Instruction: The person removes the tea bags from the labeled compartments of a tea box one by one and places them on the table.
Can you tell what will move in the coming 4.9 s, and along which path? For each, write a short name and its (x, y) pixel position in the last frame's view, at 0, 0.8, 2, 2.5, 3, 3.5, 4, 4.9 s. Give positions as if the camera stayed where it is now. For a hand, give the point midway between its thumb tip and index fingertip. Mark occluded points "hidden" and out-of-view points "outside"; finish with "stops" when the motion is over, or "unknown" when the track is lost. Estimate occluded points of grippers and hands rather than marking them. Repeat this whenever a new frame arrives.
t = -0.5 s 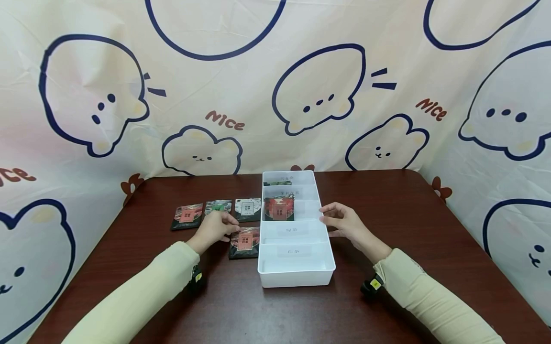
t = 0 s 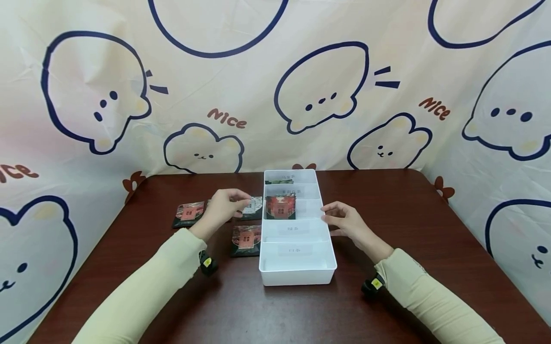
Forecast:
red tea bag: (281, 206) (281, 206) (281, 204) (280, 196) (270, 185) (251, 191) (228, 207) (215, 234)
left hand: (245, 201) (267, 199) (266, 195) (264, 188) (253, 170) (231, 175) (213, 191) (202, 218)

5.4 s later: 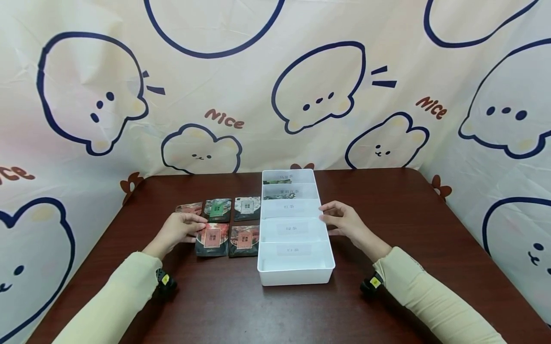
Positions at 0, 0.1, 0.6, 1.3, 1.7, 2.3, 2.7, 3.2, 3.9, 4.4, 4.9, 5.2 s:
left hand: (201, 224) (201, 225) (202, 228) (202, 229) (203, 229) (203, 229) (203, 229) (209, 207) (255, 189) (264, 199) stops

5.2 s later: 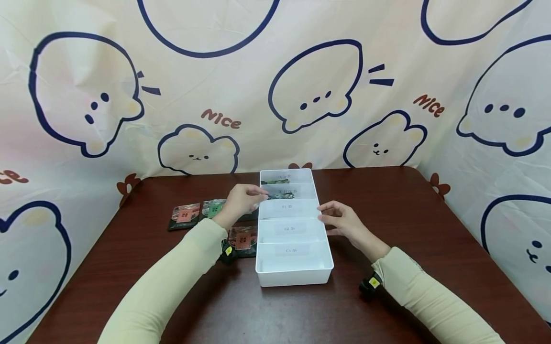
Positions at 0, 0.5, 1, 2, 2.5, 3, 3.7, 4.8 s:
teal floral tea bag: (278, 194) (277, 192) (274, 181) (224, 197) (200, 217) (183, 230) (175, 247) (178, 247)
left hand: (262, 196) (262, 192) (252, 170) (204, 182) (178, 201) (164, 214) (160, 232) (164, 235)

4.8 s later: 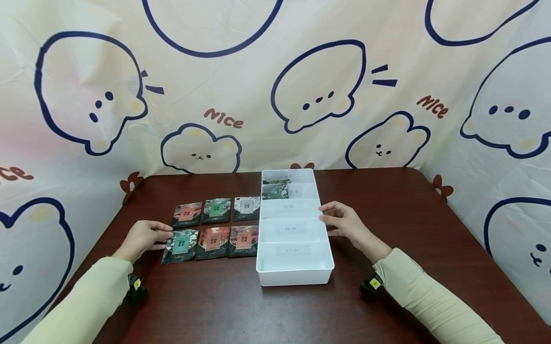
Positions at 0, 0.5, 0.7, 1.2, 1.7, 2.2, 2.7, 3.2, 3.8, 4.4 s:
left hand: (167, 233) (167, 233) (167, 233) (166, 225) (169, 191) (214, 171) (251, 179) (258, 192) (260, 194) (256, 180)

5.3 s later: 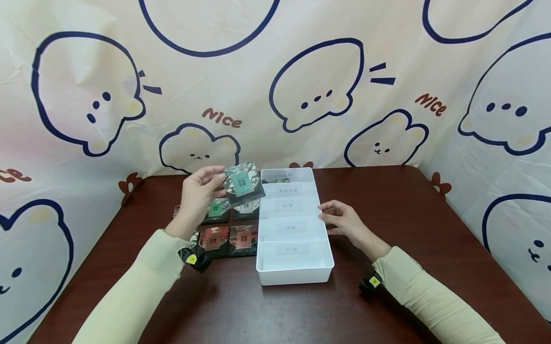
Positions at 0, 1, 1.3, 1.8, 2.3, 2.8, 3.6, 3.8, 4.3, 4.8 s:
teal floral tea bag: (244, 183) (227, 242) (232, 261) (238, 277) (240, 282) stops
left hand: (220, 171) (208, 226) (215, 242) (223, 258) (224, 264) (225, 266) unknown

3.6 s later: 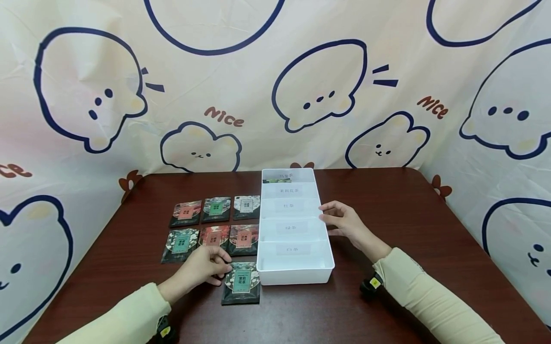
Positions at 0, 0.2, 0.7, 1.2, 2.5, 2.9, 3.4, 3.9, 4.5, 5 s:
light green tea bag: (275, 181) (275, 181) (275, 181) (275, 181) (275, 181) (279, 179) (279, 178) (275, 170) (261, 170) (246, 184)

